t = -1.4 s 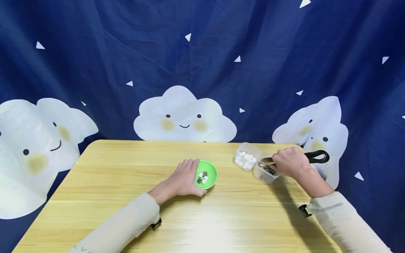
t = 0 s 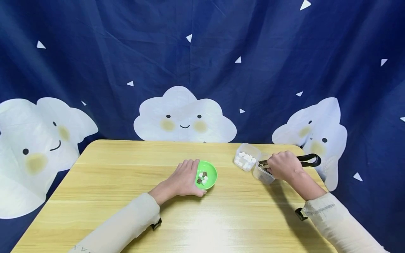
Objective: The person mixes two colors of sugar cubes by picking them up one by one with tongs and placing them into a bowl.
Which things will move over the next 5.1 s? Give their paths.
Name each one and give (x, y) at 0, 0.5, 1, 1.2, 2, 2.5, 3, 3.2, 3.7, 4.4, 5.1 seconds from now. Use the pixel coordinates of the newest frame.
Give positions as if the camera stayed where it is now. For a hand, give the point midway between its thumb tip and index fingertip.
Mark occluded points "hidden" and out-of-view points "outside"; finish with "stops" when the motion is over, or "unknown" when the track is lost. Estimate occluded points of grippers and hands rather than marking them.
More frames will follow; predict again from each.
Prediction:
metal tongs with black handle: (290, 162) (286, 161) (289, 162) (289, 162) (298, 165) (299, 167) (301, 168) (302, 168) (302, 170) (299, 168) (291, 167)
brown sugar cube: hidden hidden hidden hidden hidden hidden (265, 160) (265, 159) (266, 159) (262, 156) (253, 155)
right hand: (273, 168) (275, 165) (278, 166) (278, 166) (277, 167) (281, 169) (283, 169) (284, 169) (283, 170) (281, 165) (273, 165)

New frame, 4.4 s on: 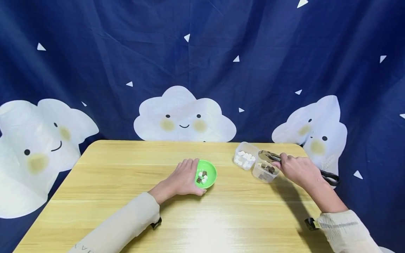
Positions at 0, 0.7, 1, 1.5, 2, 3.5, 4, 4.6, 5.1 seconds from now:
metal tongs with black handle: (299, 167) (290, 166) (286, 166) (279, 165) (270, 165) (251, 167) (248, 169) (242, 168) (238, 168)
brown sugar cube: (261, 155) (252, 154) (249, 154) (243, 155) (234, 157) (216, 166) (213, 168) (207, 170) (205, 171)
right hand: (281, 164) (272, 164) (270, 163) (264, 163) (255, 164) (234, 169) (231, 171) (225, 173) (221, 173)

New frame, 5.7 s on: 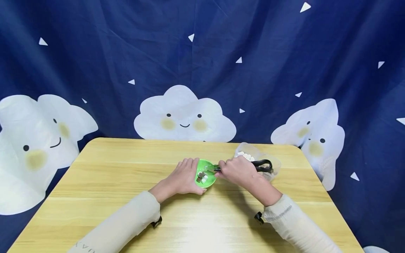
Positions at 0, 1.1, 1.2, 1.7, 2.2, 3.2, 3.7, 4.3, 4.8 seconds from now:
metal tongs with black handle: (239, 168) (242, 167) (242, 167) (244, 165) (244, 168) (245, 176) (246, 179) (247, 183) (248, 184)
right hand: (221, 173) (225, 170) (226, 169) (228, 164) (231, 166) (236, 172) (237, 176) (238, 180) (239, 180)

